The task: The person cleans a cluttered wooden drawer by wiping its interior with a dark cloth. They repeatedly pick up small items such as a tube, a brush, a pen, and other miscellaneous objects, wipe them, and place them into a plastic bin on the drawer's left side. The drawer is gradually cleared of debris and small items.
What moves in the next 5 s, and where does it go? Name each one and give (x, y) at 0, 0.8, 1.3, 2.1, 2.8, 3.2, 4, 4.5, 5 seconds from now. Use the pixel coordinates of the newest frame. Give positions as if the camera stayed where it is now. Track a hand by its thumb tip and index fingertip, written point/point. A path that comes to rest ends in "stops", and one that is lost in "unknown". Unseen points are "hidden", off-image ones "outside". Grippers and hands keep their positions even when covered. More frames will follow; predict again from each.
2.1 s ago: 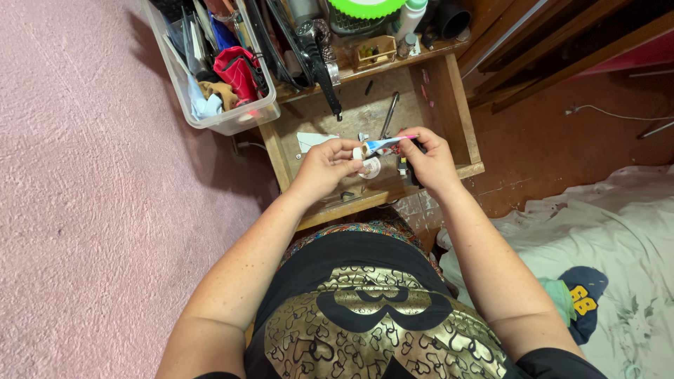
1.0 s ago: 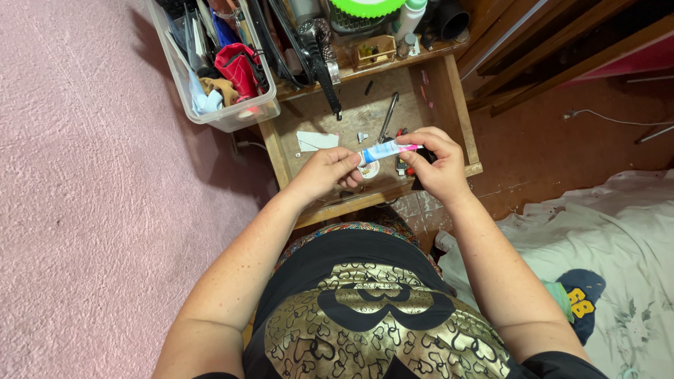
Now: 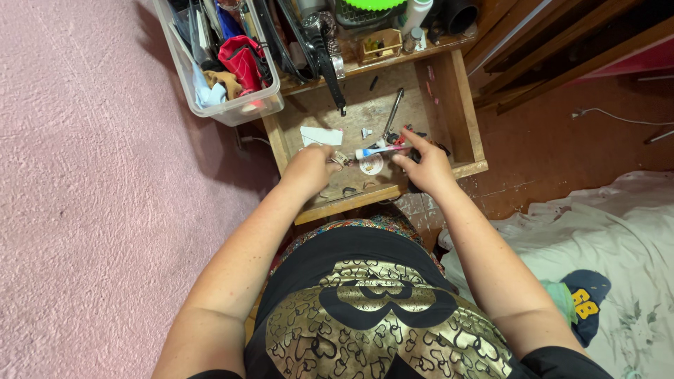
dark cloth: (415, 168) (426, 172) (427, 171) (427, 172) (423, 170) (398, 164) (368, 165) (391, 121) (382, 133)
white card with printed side: hidden hidden hidden hidden (344, 162) (362, 149) (363, 140) (375, 145) (375, 161)
left hand: (337, 167)/(331, 158) (313, 189)/(315, 188) (343, 193)/(352, 190) (354, 194)/(339, 192) (338, 167)/(341, 164) (358, 157)/(353, 133) (335, 109)/(390, 108) (327, 110)/(395, 108) (347, 116)/(392, 116)
right hand: (395, 158)/(403, 131) (413, 155)/(412, 146) (413, 155)/(412, 146) (414, 155)/(414, 147) (408, 155)/(406, 148) (379, 151)/(381, 147) (352, 156)/(365, 99) (387, 108)/(386, 96) (375, 118)/(388, 111)

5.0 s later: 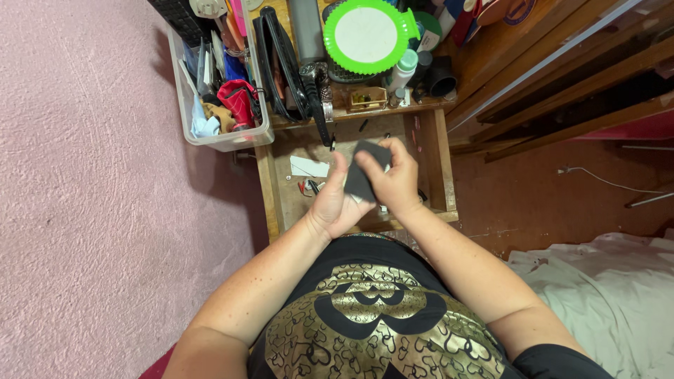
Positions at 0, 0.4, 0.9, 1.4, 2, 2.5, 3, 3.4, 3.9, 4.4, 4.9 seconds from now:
dark cloth: (365, 171) (405, 167) (366, 194) (385, 154) (389, 149) (366, 146) (381, 147) (385, 156) (379, 164) (383, 171) (411, 177)
white card with printed side: (357, 196) (371, 175) (360, 177) (363, 181) (367, 183) (287, 116) (195, 32) (198, 27) (186, 13) (211, 26) hidden
left hand: (333, 153)/(376, 156) (359, 159)/(368, 154) (317, 142)/(378, 135) (326, 155)/(372, 135) (343, 158)/(367, 141) (276, 125)/(270, 100) (196, 38)/(179, 13) (199, 32)/(186, 8) (187, 19)/outside (223, 34)/outside (229, 39)/(209, 12)
right hand: (360, 157)/(373, 151) (406, 147)/(376, 150) (355, 188)/(378, 134) (377, 147)/(398, 112) (385, 135)/(382, 126) (346, 133)/(343, 132) (362, 128)/(359, 129) (370, 135)/(368, 136) (365, 141)/(362, 142) (371, 149)/(368, 148) (399, 165)/(399, 162)

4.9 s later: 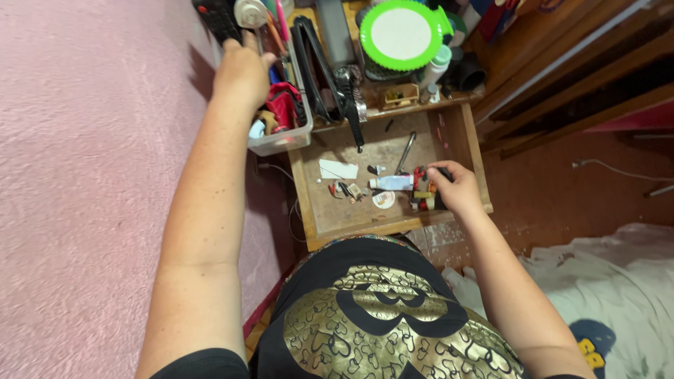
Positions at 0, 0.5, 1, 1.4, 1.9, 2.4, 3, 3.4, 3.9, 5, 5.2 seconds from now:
white and blue tube: (393, 183) (393, 183) (401, 194) (378, 192) hidden hidden (377, 186) stops
dark cloth: (442, 183) (406, 187) (424, 182) (438, 178) (423, 202) (416, 170) (426, 150) (427, 151) (433, 161) (422, 178) (427, 165)
red bow hair clip: (418, 177) (418, 177) (418, 177) (418, 177) (411, 180) (420, 174) (433, 166) (433, 169) (407, 159) (410, 171) (416, 165)
left hand: (269, 54)/(249, 28) (381, 186)/(387, 175) (377, 201)/(394, 190) (359, 204)/(367, 196) (397, 184)/(397, 169) (394, 168)/(396, 158) (379, 175)/(373, 175) (400, 187)/(395, 156) (394, 166)/(392, 150) (396, 177)/(388, 168) (390, 169)/(388, 170)
right hand: (429, 172)/(428, 169) (400, 193)/(405, 178) (433, 206)/(445, 193) (430, 185)/(435, 177) (409, 188)/(405, 188) (428, 174)/(424, 154) (430, 157)/(429, 159) (430, 160)/(428, 159) (429, 170)/(427, 157) (426, 168)/(414, 174) (436, 168)/(421, 158)

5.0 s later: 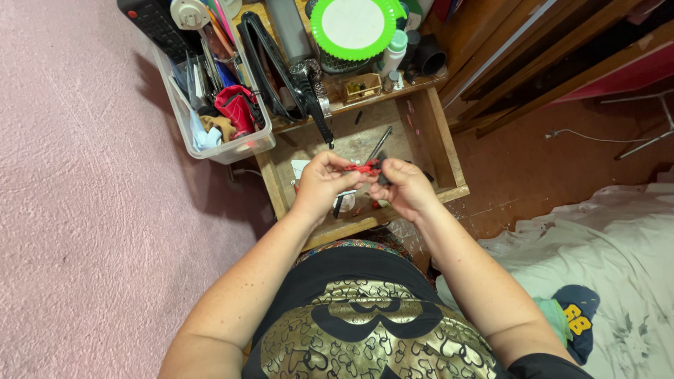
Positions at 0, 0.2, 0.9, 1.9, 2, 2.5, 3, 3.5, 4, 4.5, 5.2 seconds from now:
dark cloth: (383, 172) (385, 159) (366, 163) (383, 146) (388, 143) (383, 143) (385, 142) (411, 134) (416, 161) (403, 161) (392, 181)
red bow hair clip: (361, 169) (365, 163) (356, 165) (338, 149) (301, 114) (256, 72) hidden hidden hidden hidden hidden
yellow and orange hair clip: (396, 171) (396, 171) (396, 171) (396, 171) (396, 171) (396, 171) (396, 171) (396, 171) (396, 171) (396, 171) (383, 176)
left hand: (355, 174)/(347, 166) (348, 167)/(347, 168) (344, 167)/(353, 176) (335, 151)/(331, 146) (291, 121)/(287, 115) (252, 73)/(249, 68) (254, 83)/(260, 80) (255, 90)/(253, 88) (357, 175)/(357, 163) (352, 207)/(352, 197) (373, 191)/(374, 175)
right hand: (387, 162)/(376, 168) (393, 161)/(378, 153) (371, 168)/(357, 168) (382, 148)/(374, 159) (387, 145)/(376, 153) (382, 146)/(373, 154) (383, 145)/(374, 153) (405, 138)/(397, 139) (420, 170)/(419, 160) (399, 167)/(400, 157) (385, 189)/(381, 190)

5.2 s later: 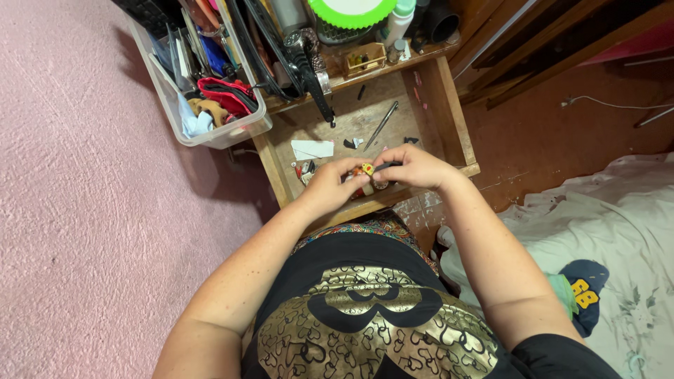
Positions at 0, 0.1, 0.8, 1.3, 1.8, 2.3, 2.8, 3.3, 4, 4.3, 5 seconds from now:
dark cloth: (386, 167) (395, 160) (434, 153) (441, 156) (440, 155) (442, 157) (440, 156) (395, 148) (383, 138) stops
yellow and orange hair clip: (364, 169) (371, 165) (383, 157) (404, 154) (407, 151) (404, 153) (397, 152) (396, 150) (376, 148) (363, 146) (345, 142)
left hand: (366, 179)/(367, 162) (366, 176)/(367, 170) (360, 167)/(361, 172) (371, 165)/(370, 172) (374, 166)/(372, 173) (371, 163)/(371, 170) (366, 160)/(368, 168) (372, 156)/(376, 162) (373, 150)/(368, 151) (359, 154)/(363, 154) (348, 151)/(346, 146)
right hand: (379, 177)/(375, 177) (384, 166)/(382, 169) (424, 149)/(427, 148) (430, 153)/(431, 152) (429, 153)/(430, 151) (432, 153)/(434, 150) (430, 152)/(432, 150) (399, 145)/(383, 132) (391, 126)/(374, 113) (374, 140)/(358, 124) (365, 132)/(366, 137)

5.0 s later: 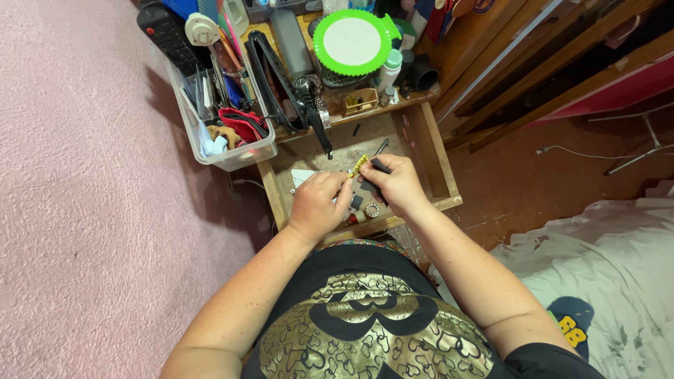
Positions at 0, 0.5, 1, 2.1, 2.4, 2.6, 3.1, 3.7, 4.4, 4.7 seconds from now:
dark cloth: (377, 177) (408, 160) (383, 174) (388, 167) (389, 180) (385, 172) (380, 174) (420, 149) (402, 162) (366, 181)
yellow and orange hair clip: (355, 169) (353, 173) (354, 186) (367, 184) (361, 182) (368, 183) (360, 181) (360, 169) (344, 155) (356, 155)
left hand: (349, 184)/(347, 180) (349, 180)/(346, 180) (361, 188)/(356, 187) (366, 187)/(361, 184) (365, 191)/(362, 187) (370, 189)/(366, 185) (367, 187)/(362, 184) (358, 178)/(354, 178) (336, 166)/(348, 164) (348, 169)/(358, 166)
right hand: (364, 168)/(364, 173) (391, 163)/(387, 149) (369, 178)/(368, 175) (378, 170)/(379, 172) (375, 183)/(375, 178) (376, 175)/(378, 175) (369, 174)/(363, 180) (426, 132)/(406, 145) (405, 145)/(387, 152) (353, 182)/(346, 173)

